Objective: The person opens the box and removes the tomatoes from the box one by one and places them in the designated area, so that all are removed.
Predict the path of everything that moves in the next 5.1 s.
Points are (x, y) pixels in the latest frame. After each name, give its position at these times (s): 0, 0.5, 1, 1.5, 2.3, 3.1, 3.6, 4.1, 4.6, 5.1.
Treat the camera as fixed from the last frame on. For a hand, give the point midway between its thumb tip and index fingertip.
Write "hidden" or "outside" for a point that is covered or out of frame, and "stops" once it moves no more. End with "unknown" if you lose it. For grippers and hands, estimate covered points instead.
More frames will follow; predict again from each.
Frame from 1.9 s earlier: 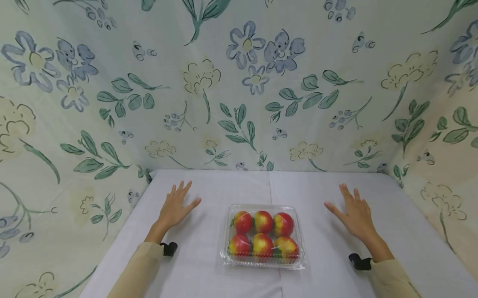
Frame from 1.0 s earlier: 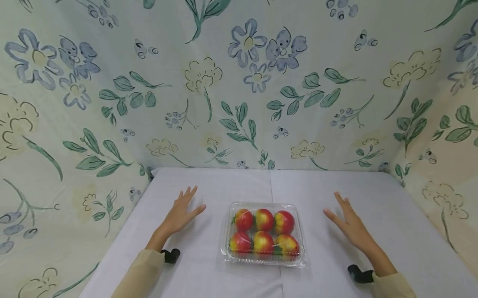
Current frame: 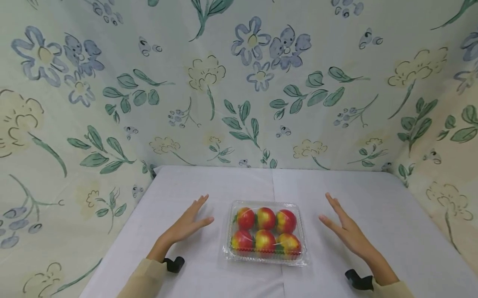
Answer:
left hand: (213, 207) (214, 211) (217, 219) (219, 223) (223, 233) (227, 245) (228, 249) (229, 251) stops
right hand: (328, 205) (322, 207) (313, 213) (300, 220) (277, 242) (265, 253) stops

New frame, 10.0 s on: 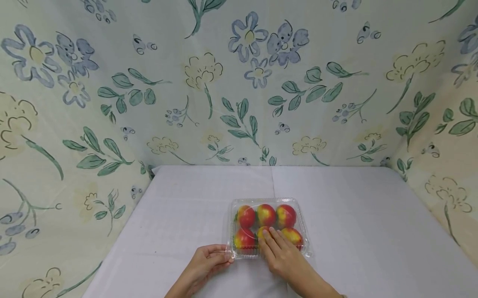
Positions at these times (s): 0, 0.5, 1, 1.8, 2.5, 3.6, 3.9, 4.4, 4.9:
clear plastic clamshell box: (267, 228) (267, 227) (266, 228) (266, 227) (266, 226) (266, 224) (265, 222) (265, 219) (266, 217)
right hand: (268, 246) (266, 246) (264, 245) (270, 240) (271, 226) (274, 199) (273, 192) (275, 183) (282, 177)

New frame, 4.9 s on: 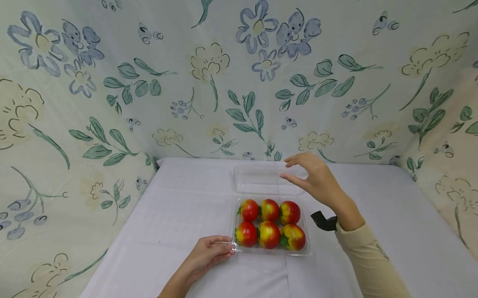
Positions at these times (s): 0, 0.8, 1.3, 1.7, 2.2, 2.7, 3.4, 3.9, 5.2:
right hand: (288, 174) (304, 159) (314, 155) (315, 157) (312, 163) (308, 169) (307, 174) (306, 175) (304, 181)

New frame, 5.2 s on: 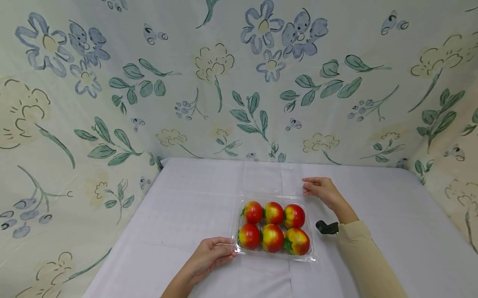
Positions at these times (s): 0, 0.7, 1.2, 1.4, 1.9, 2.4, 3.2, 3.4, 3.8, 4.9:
left hand: (237, 246) (237, 247) (237, 247) (237, 247) (235, 240) (230, 226) (234, 214) (236, 214) (239, 214) (243, 216)
right hand: (308, 183) (308, 185) (309, 185) (310, 185) (316, 185) (321, 184) (324, 195) (322, 200) (313, 214) (302, 237)

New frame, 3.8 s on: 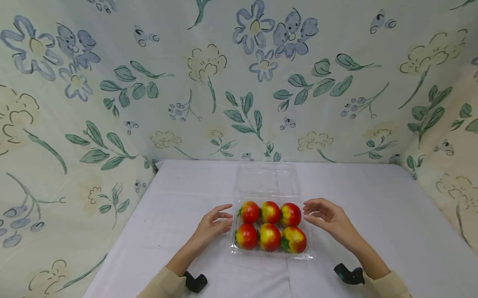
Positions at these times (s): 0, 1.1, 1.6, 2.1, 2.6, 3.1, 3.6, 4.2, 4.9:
right hand: (309, 212) (298, 235) (298, 238) (298, 239) (297, 240) (298, 240) (299, 239) (300, 235) (304, 233)

